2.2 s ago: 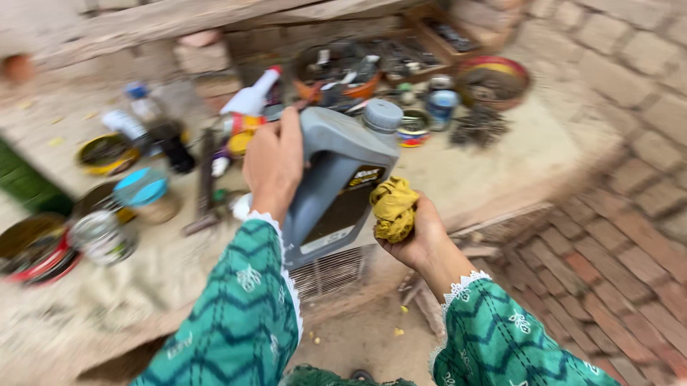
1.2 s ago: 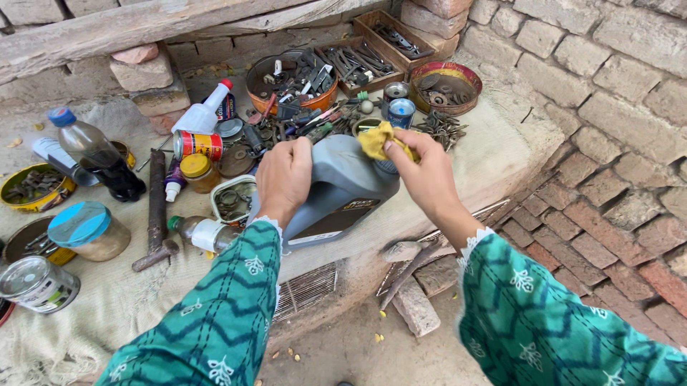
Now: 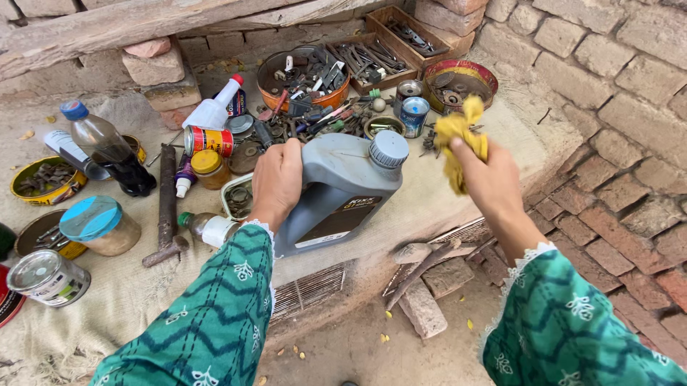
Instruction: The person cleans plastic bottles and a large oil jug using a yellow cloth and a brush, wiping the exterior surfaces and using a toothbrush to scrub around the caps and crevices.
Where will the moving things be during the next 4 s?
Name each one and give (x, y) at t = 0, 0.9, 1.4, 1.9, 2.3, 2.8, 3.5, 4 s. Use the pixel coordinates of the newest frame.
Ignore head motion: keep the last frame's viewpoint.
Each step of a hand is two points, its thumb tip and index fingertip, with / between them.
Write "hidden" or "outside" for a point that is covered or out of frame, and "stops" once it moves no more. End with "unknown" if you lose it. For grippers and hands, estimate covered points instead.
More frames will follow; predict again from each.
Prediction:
large grey oil jug: (336, 193) (344, 190) (355, 191) (357, 195) (358, 197) (358, 198) (361, 191) (339, 185)
yellow cloth: (459, 142) (400, 147) (446, 168) (397, 150) (380, 132) (396, 136) (398, 142) (415, 116)
left hand: (292, 140)/(303, 153) (314, 138)/(318, 158) (331, 147)/(334, 163) (346, 139)/(347, 154) (354, 137)/(351, 155) (357, 133)/(354, 152) (350, 130)/(349, 149) (296, 115)/(298, 132)
right hand: (453, 150)/(457, 157) (405, 156)/(404, 137) (443, 160)/(441, 158) (404, 161)/(403, 149) (388, 147)/(386, 141) (397, 154)/(398, 136) (414, 155)/(404, 146) (424, 102)/(409, 94)

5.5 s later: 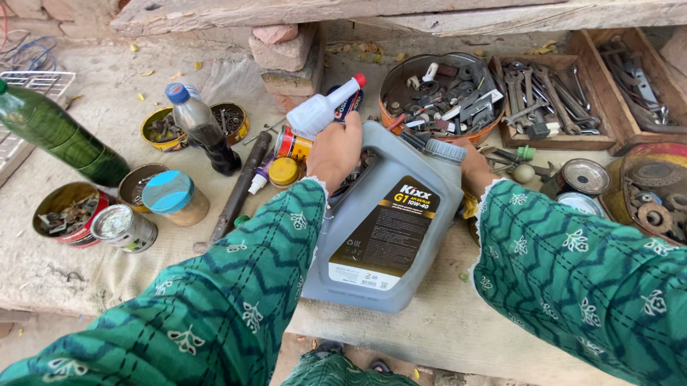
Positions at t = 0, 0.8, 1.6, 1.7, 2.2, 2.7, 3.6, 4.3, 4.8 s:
large grey oil jug: (384, 218) (391, 227) (376, 286) (372, 298) outside (363, 367) (360, 371) outside outside
yellow cloth: (469, 207) (468, 181) (517, 367) outside outside outside outside outside outside
pink and white toothbrush: hidden hidden (530, 319) outside outside outside outside outside outside
left hand: (350, 112)/(355, 148) (355, 121)/(351, 146) (354, 183)/(359, 193) (351, 202)/(357, 207) (355, 349)/(365, 334) (345, 315)/(355, 302) (329, 310)/(337, 300) (343, 356)/(355, 342) outside/(360, 372)
right hand: (431, 152)/(427, 154) (466, 142)/(458, 147) (512, 323)/(513, 323) outside/(484, 383) outside outside outside outside outside

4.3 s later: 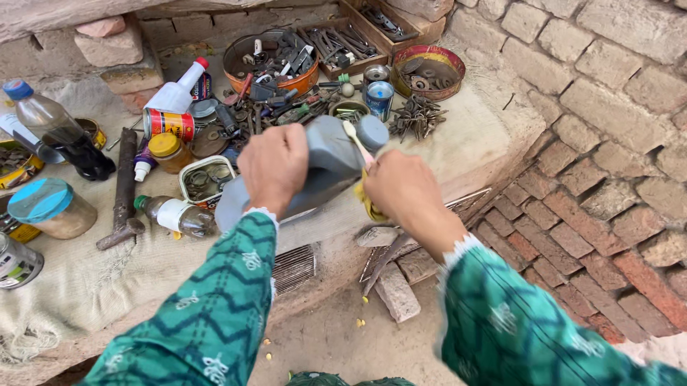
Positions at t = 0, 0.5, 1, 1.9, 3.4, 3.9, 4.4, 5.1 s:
large grey oil jug: (317, 166) (295, 185) (322, 185) (312, 199) (316, 164) (311, 154) (291, 153) (302, 152)
yellow cloth: (369, 202) (355, 184) (408, 210) (405, 210) (388, 192) (386, 184) (379, 174) (379, 187)
pink and white toothbrush: (363, 151) (351, 137) (388, 162) (393, 166) (382, 149) (379, 140) (360, 137) (365, 144)
left hand: (291, 124)/(296, 141) (305, 139)/(307, 154) (343, 150)/(341, 164) (362, 168)/(354, 181) (318, 102)/(317, 127) (282, 90)/(284, 115) (252, 82)/(257, 106) (268, 80)/(269, 105)
right hand: (369, 165)/(378, 173) (356, 160)/(359, 178) (403, 183)/(400, 201) (401, 187)/(403, 208) (394, 163)/(404, 175) (392, 157)/(399, 168) (374, 149)/(385, 157) (380, 164)/(389, 173)

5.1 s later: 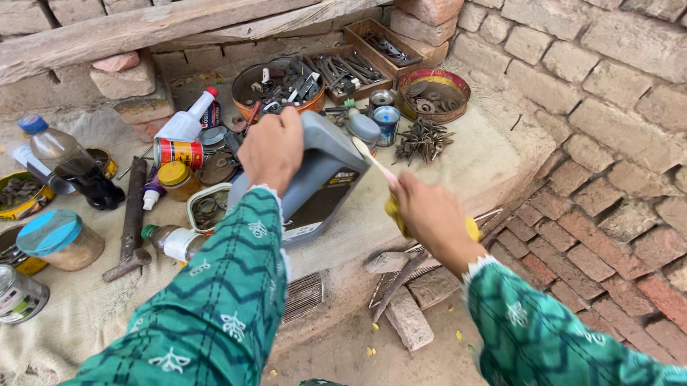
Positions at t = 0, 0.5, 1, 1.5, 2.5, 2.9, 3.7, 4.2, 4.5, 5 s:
large grey oil jug: (317, 177) (315, 176) (314, 174) (317, 181) (320, 202) (323, 234) (328, 229) (321, 225) (324, 219) (330, 207)
yellow cloth: (396, 211) (386, 199) (378, 221) (367, 183) (447, 247) (483, 272) (446, 313) (436, 305) (439, 307) (400, 267)
pink and white toothbrush: (380, 167) (369, 157) (368, 153) (382, 167) (409, 195) (423, 221) (420, 237) (407, 223) (406, 230) (387, 206)
left hand: (283, 108)/(284, 131) (279, 108)/(279, 130) (271, 108)/(276, 131) (278, 124)/(288, 148) (291, 166)/(288, 186) (340, 221)/(335, 232) (375, 221)/(366, 234) (362, 210)/(361, 217) (349, 189)/(344, 200) (313, 179)/(317, 194)
right hand: (397, 187)/(405, 196) (384, 174)/(393, 180) (382, 176)/(371, 186) (364, 142)/(370, 149) (419, 199)/(421, 228) (442, 227)/(451, 263) (432, 255)/(431, 288) (422, 246)/(431, 292) (428, 252)/(438, 300) (397, 223)/(401, 252)

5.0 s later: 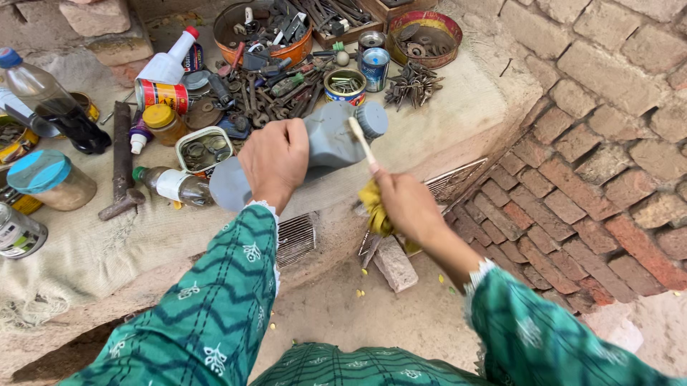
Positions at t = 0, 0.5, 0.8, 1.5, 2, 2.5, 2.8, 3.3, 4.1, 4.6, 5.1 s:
large grey oil jug: (311, 150) (291, 143) (282, 136) (267, 146) (270, 137) (270, 138) (274, 136) (279, 128) (312, 78) (319, 117) (319, 117)
yellow cloth: (378, 209) (347, 181) (357, 184) (353, 100) (321, 59) (285, 42) (297, 12) (299, 69) (378, 163) (425, 212) (392, 276)
pink and white toothbrush: (366, 149) (338, 122) (348, 129) (353, 144) (357, 154) (291, 321) stops
left hand: (293, 120)/(299, 137) (254, 105)/(261, 122) (242, 97)/(251, 117) (194, 94)/(221, 119) (198, 87)/(226, 112) (208, 77)/(224, 104) (206, 74)/(223, 99) (236, 73)/(249, 93) (248, 26)/(264, 51) (270, 86)/(270, 107) (271, 225)/(253, 229)
right hand: (376, 166)/(381, 197) (342, 139)/(353, 164) (348, 146)/(359, 170) (357, 84)/(344, 80) (332, 20)/(315, 36) (274, 60)/(289, 43) (281, 40)/(297, 28) (305, 62)/(316, 64) (367, 148)/(369, 151) (414, 196)/(415, 205) (377, 254)/(384, 264)

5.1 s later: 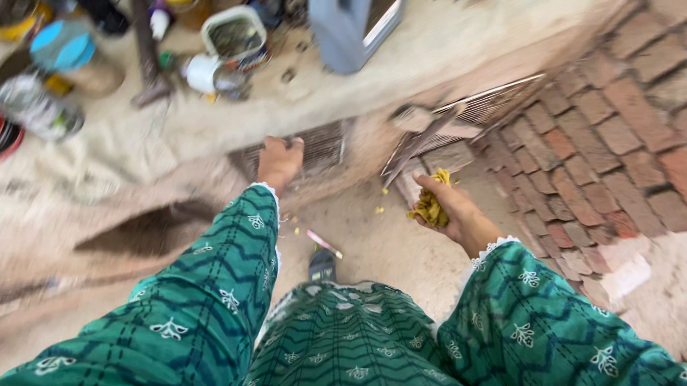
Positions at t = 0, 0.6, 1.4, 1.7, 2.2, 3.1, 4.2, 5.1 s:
large grey oil jug: (352, 27) (352, 27) (352, 27) (352, 27) (352, 27) outside outside outside
yellow cloth: (432, 200) (360, 257) (344, 247) (337, 247) (292, 236) outside outside outside
pink and white toothbrush: (324, 243) (324, 243) (317, 242) (311, 238) (255, 214) outside stops
left hand: (299, 139)/(278, 143) (319, 246)/(320, 257) (329, 253)/(331, 256) (323, 252)/(323, 254) (286, 226)/(289, 225) outside outside outside
right hand: (418, 176)/(422, 189) (350, 264)/(356, 261) (345, 261)/(346, 243) (339, 258)/(340, 250) (285, 254)/(286, 224) outside outside outside

